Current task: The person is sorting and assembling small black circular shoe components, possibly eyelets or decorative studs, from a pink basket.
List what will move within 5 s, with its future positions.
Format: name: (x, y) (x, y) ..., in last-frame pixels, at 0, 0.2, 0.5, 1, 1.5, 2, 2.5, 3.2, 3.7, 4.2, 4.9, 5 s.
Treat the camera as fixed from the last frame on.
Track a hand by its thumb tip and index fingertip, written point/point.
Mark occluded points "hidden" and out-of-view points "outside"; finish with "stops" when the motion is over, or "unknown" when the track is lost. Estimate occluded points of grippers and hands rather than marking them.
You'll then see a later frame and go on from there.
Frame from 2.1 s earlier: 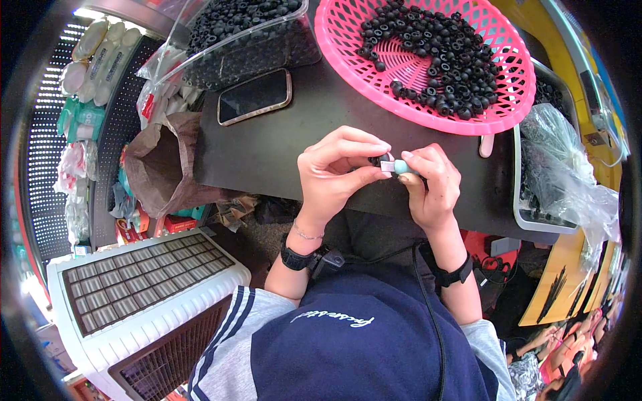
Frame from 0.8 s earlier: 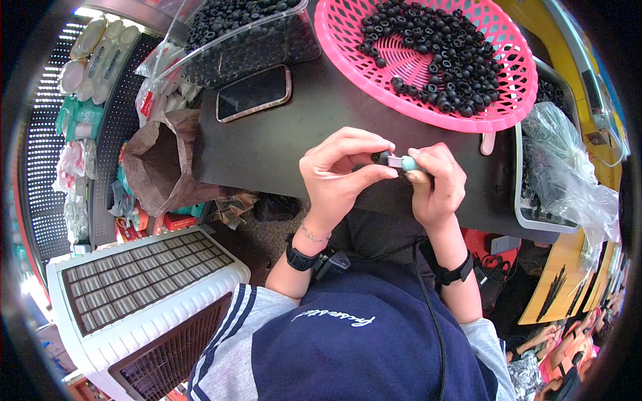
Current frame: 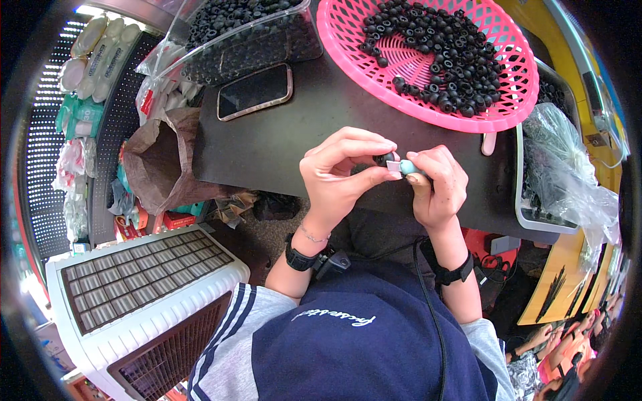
teal utility knife: (405, 167) (405, 167) (405, 164) (426, 164) (430, 162) (428, 161) (430, 155) (443, 152) (407, 167) (403, 164) (426, 163) (427, 163)
small black round component: hidden hidden hidden hidden hidden hidden hidden (397, 103) (389, 159) stops
left hand: (393, 172)/(386, 144) (391, 172)/(386, 145) (393, 170)/(387, 146) (398, 176)/(387, 148) (375, 139)/(361, 125) (359, 15)/outside (370, 55)/(369, 42) (402, 119)/(393, 86) (394, 175)/(390, 144) (390, 168)/(387, 141) (396, 167)/(390, 139) (397, 168)/(391, 139)
right hand: (394, 174)/(412, 156) (393, 174)/(412, 155) (394, 171)/(411, 155) (433, 164)/(429, 154) (442, 157)/(430, 153) (436, 157)/(428, 151) (434, 152)/(433, 146) (431, 157)/(446, 143) (396, 175)/(418, 161) (394, 173)/(407, 161) (420, 169)/(438, 155) (419, 169)/(436, 154)

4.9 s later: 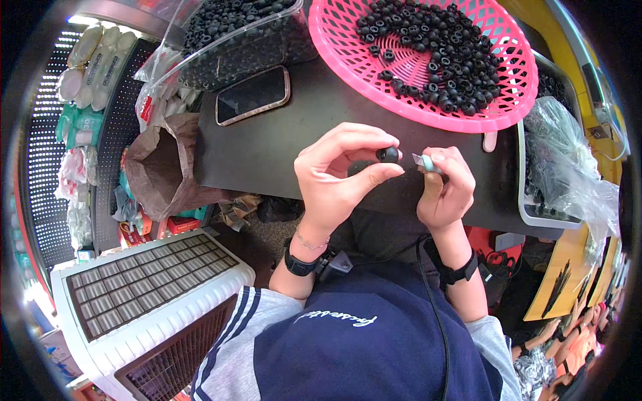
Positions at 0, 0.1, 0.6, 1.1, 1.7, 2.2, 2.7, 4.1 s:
teal utility knife: (426, 162) (427, 162) (429, 157) (429, 156) (431, 156) (410, 171) (406, 172) (402, 167)
small black round component: (388, 56) (388, 56) (388, 56) (388, 56) (387, 101) (381, 162) (382, 172) (384, 158)
left hand: (395, 168)/(388, 140) (397, 168)/(390, 140) (344, 105)/(339, 90) (381, 33)/(378, 14) (416, 44)/(419, 35) (379, 171)/(382, 148) (388, 183)/(386, 155) (391, 168)/(394, 146)
right hand: (420, 169)/(438, 154) (420, 168)/(437, 153) (423, 165)/(436, 150) (423, 163)/(437, 150) (425, 164)/(438, 151) (404, 174)/(419, 161) (399, 177)/(414, 164) (394, 176)/(404, 162)

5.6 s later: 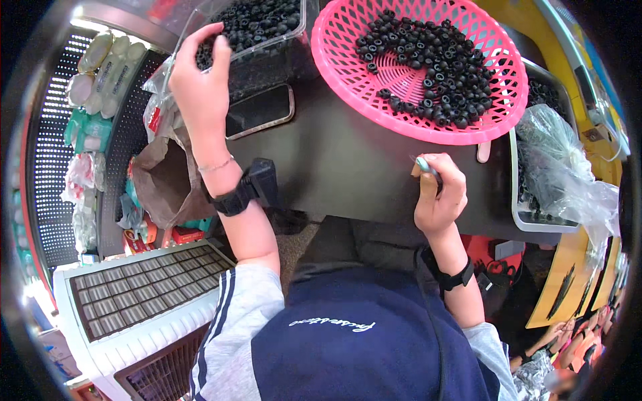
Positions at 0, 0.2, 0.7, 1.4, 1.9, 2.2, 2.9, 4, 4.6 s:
teal utility knife: (422, 164) (406, 170) (406, 162) (416, 166) (397, 162) (391, 167) (391, 166) (414, 164) (403, 172)
small black round component: (372, 67) (372, 67) (366, 99) (356, 146) (373, 150) (376, 155) (375, 156) (378, 160) (379, 164)
left hand: (230, 37)/(222, 22) (371, 48)/(378, 25) (370, 63)/(378, 59) (358, 154)/(351, 134) (369, 159)/(373, 139) (371, 164)/(378, 142) (383, 175)/(376, 142) (387, 173)/(378, 147) (390, 179)/(377, 150)
right hand: (416, 172)/(428, 158) (399, 175)/(410, 161) (398, 165)/(411, 157) (396, 167)/(417, 157) (396, 170)/(400, 151) (393, 175)/(395, 155) (398, 174)/(395, 158) (411, 168)/(420, 152) (402, 175)/(406, 158)

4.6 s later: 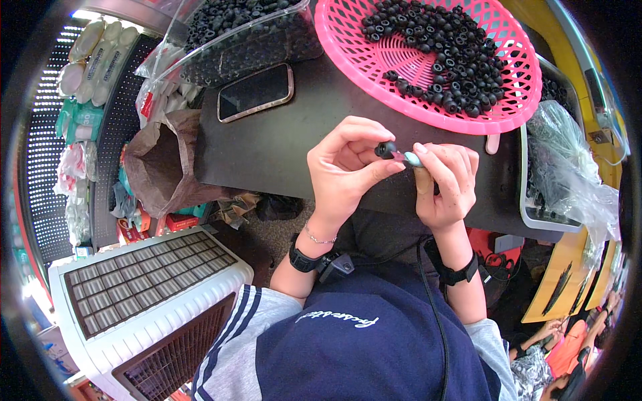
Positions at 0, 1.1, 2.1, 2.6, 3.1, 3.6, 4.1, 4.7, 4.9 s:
teal utility knife: (411, 159) (418, 159) (414, 160) (430, 163) (433, 160) (427, 157) (407, 154) (417, 139) (428, 149)
small black round component: (385, 150) (382, 150) (392, 160) (394, 161) (392, 148) hidden hidden hidden hidden
small black round component: hidden hidden hidden hidden hidden hidden hidden (421, 44) (390, 84)
left hand: (397, 166)/(385, 135) (394, 171)/(384, 136) (407, 182)/(391, 148) (406, 183)/(396, 150) (398, 161)/(398, 136) (154, 19)/(170, 4) (362, 17)/outside (419, 57)/(422, 36) (388, 100)/(382, 64)
right hand: (410, 162)/(416, 145) (413, 164)/(421, 142) (413, 158)/(418, 145) (431, 158)/(433, 149) (436, 155)/(435, 145) (431, 152)/(430, 143) (412, 153)/(419, 146) (414, 146)/(428, 134) (420, 153)/(436, 143)

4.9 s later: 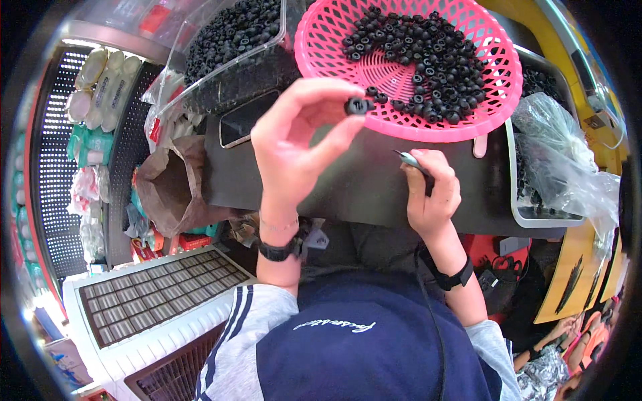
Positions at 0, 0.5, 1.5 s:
teal utility knife: (409, 160) (396, 182) (386, 178)
small black round component: (357, 106) (363, 166) (362, 171)
left hand: (357, 121)/(347, 88) (372, 180)/(357, 147) (372, 183)/(362, 157)
right hand: (402, 165)/(415, 155) (396, 181)/(405, 170) (385, 185)/(390, 175)

